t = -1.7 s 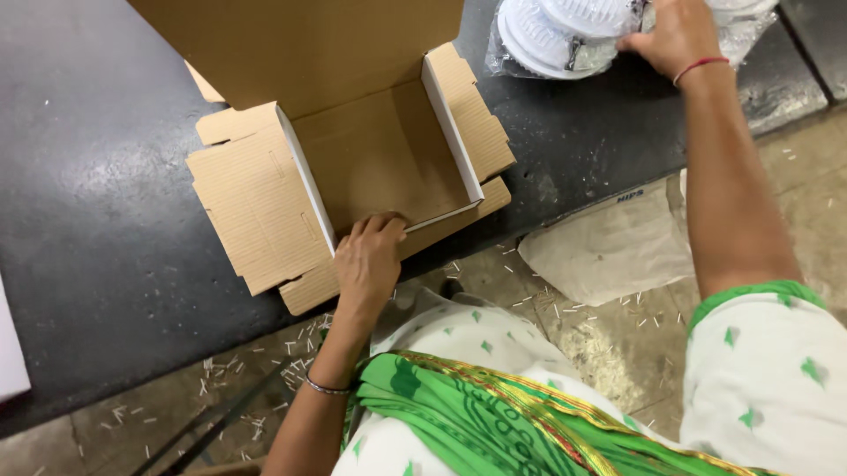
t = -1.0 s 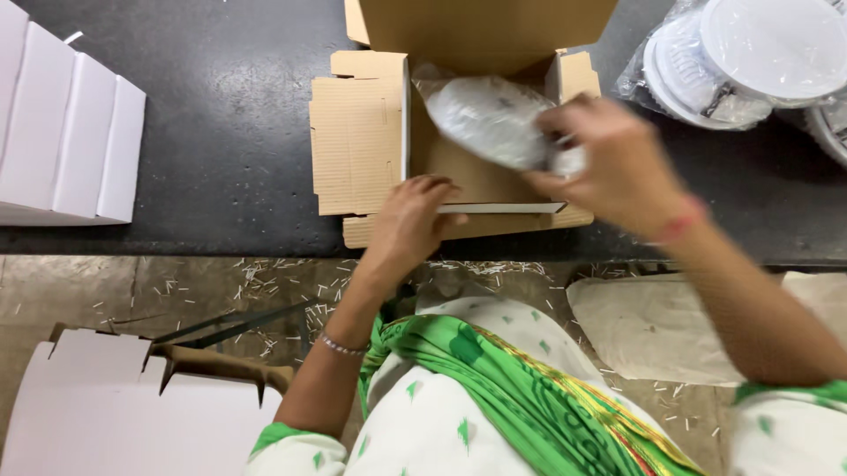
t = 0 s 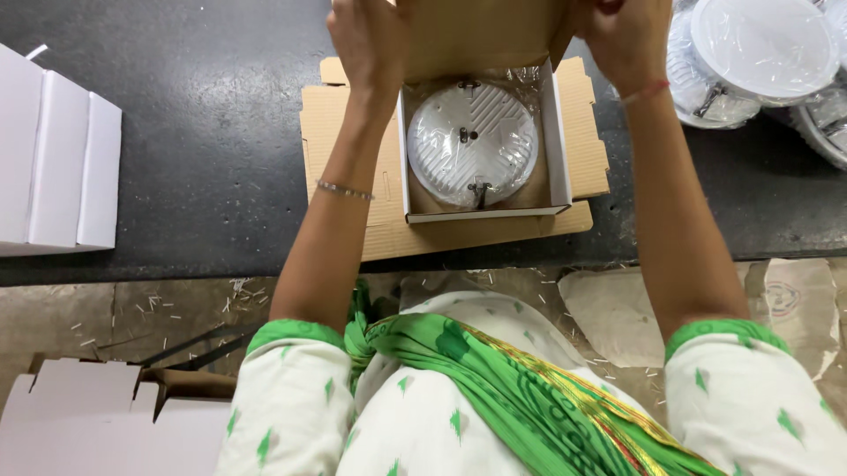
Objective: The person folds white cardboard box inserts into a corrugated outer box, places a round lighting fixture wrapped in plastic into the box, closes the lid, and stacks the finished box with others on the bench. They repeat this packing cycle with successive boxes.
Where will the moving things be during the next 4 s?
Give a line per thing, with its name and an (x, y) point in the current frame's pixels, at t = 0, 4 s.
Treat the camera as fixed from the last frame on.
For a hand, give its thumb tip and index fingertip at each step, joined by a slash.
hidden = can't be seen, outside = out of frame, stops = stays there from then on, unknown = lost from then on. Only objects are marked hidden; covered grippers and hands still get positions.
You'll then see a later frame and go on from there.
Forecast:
white cardboard box with brown interior: (479, 139) (470, 56)
left hand: outside (378, 30)/(362, 21)
right hand: (579, 0)/outside (590, 174)/(592, 159)

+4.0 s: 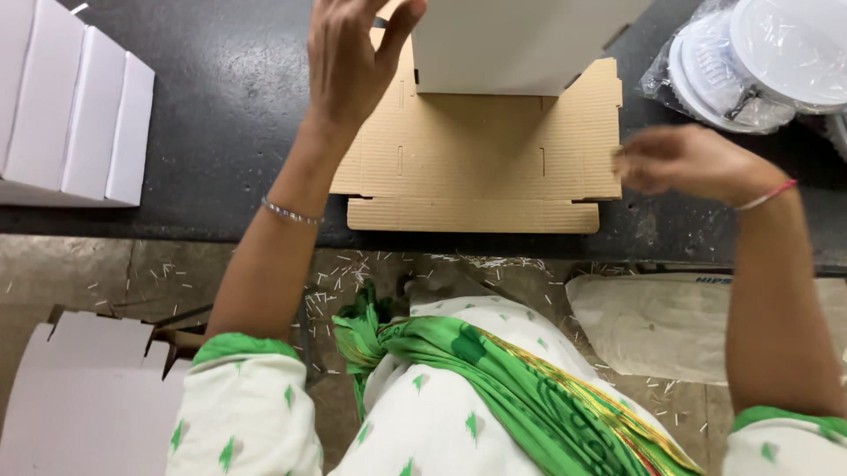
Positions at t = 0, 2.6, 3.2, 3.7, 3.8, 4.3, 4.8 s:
foldable white and brown cardboard box: (474, 139) (481, 129) (482, 130) (466, 134) (467, 134) (493, 133) (499, 130)
left hand: (419, 6)/outside (161, 98)/(65, 63) (336, 188)/(316, 166) (325, 176)/(312, 161) (324, 173)/(312, 159) (361, 177)/(342, 152) (367, 188)/(365, 173)
right hand: (620, 172)/(621, 157) (587, 111)/(610, 87) (390, 134)/(406, 79) (538, 184)/(567, 150) (596, 162)/(636, 142) (635, 158)/(626, 143) (645, 184)/(654, 165)

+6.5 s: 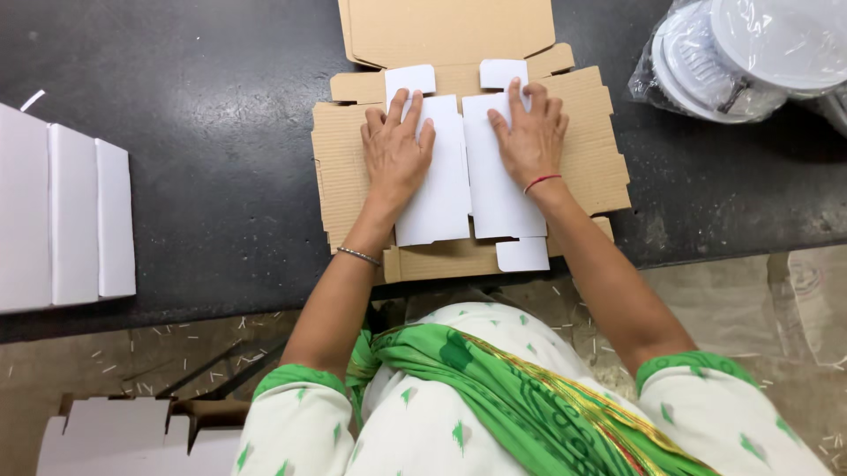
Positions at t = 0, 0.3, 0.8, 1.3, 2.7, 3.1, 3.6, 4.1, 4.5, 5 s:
foldable white and brown cardboard box: (466, 161) (469, 156) (464, 163) (461, 156) (468, 176) (474, 186) (476, 187) (479, 192) (472, 185) (476, 158)
left hand: (429, 124)/(417, 95) (424, 88)/(413, 89) (292, 147)/(316, 151) (428, 273)/(432, 238) (321, 108)/(355, 104) (316, 120)/(361, 117) (322, 125)/(370, 116) (319, 123)/(371, 110) (326, 129)/(372, 135) (397, 135)/(356, 98)
right hand: (492, 116)/(517, 86) (503, 84)/(510, 82) (641, 118)/(599, 131) (516, 287)/(520, 265) (524, 222)/(512, 204) (599, 94)/(587, 96) (554, 36)/(553, 49) (548, 47)/(536, 97) (522, 240)/(513, 218) (495, 248)/(455, 237)

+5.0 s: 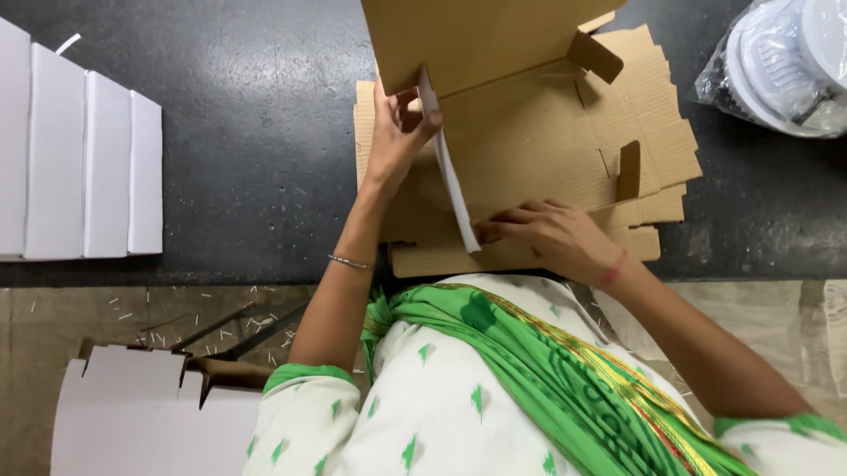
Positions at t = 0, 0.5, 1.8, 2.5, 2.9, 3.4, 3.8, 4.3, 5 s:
foldable white and brown cardboard box: (519, 148) (522, 146) (504, 105) (495, 123) (495, 129) (488, 113) (487, 120) (488, 101) (485, 122)
left hand: (439, 116)/(398, 71) (437, 114)/(390, 71) (446, 114)/(451, 72) (450, 200)/(470, 186) (532, 274)/(499, 216) (512, 217)/(504, 214) (516, 225)/(501, 218) (493, 169)/(489, 136) (546, 195)/(531, 187)
right hand: (529, 244)/(488, 228) (507, 239)/(516, 199) (621, 176)/(601, 153) (612, 213)/(594, 203) (606, 224)/(591, 213) (594, 191)/(571, 180) (603, 183)/(570, 179) (575, 147)/(548, 112) (564, 181)/(567, 164)

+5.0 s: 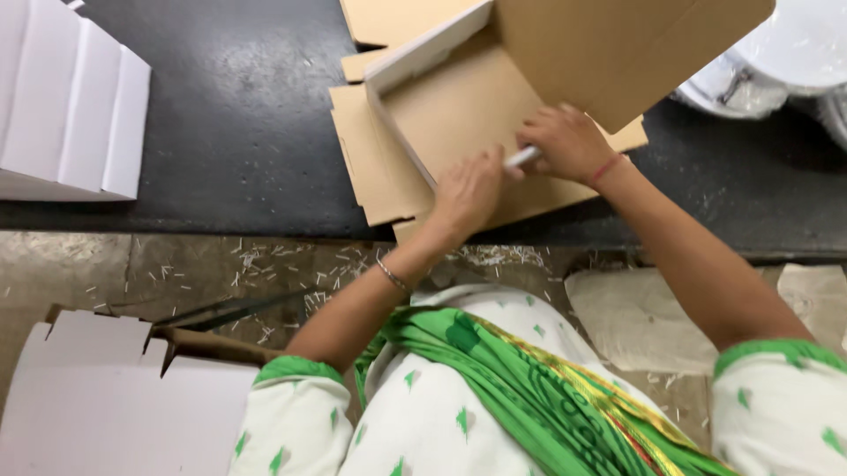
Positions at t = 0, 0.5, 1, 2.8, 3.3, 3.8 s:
foldable white and brown cardboard box: (463, 112) (483, 117) (510, 127) (506, 115) (514, 108) (509, 107)
round light fixture in plastic wrap: (797, 37) (797, 37) (797, 37) (586, 75) (508, 111) (508, 111)
left hand: (513, 173)/(499, 165) (542, 204)/(546, 143) (426, 117)/(420, 104) (426, 104)/(382, 72) outside outside
right hand: (532, 164)/(535, 147) (563, 131)/(560, 124) (447, 100)/(459, 64) (677, 60)/(680, 44) outside outside

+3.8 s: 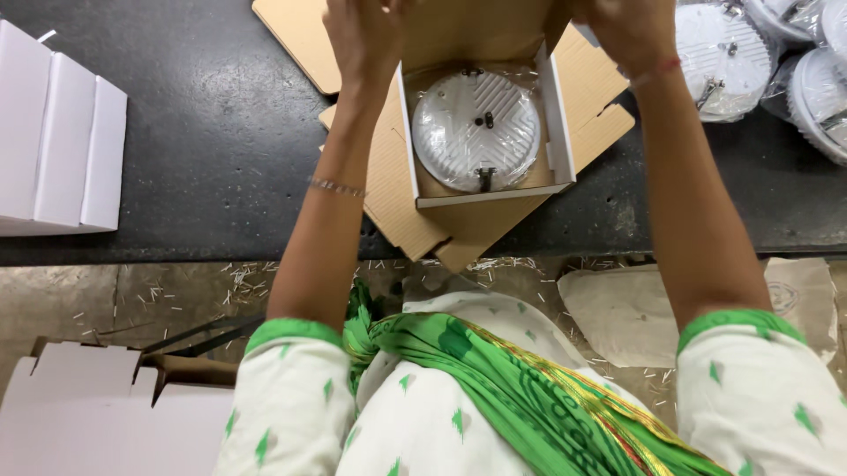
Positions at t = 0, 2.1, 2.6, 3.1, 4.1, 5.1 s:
foldable white and brown cardboard box: (480, 126) hidden (490, 43) (495, 43) (480, 55) (465, 154)

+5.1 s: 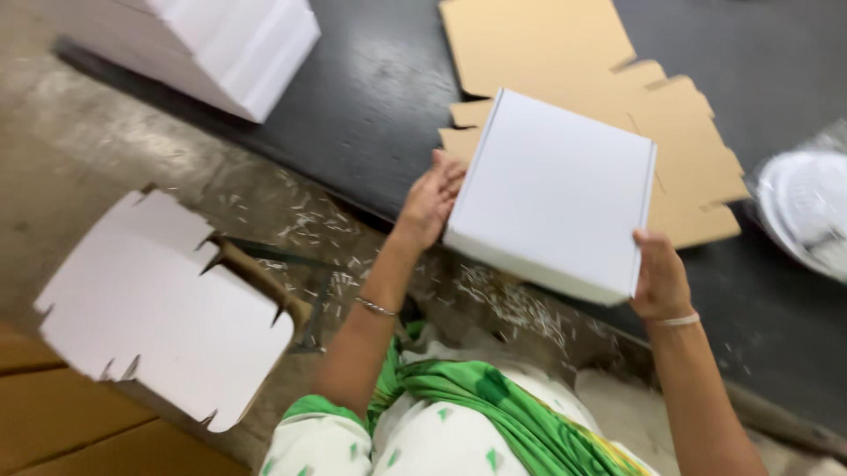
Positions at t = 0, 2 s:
left hand: (440, 157)/(459, 164) (357, 111)/(324, 69)

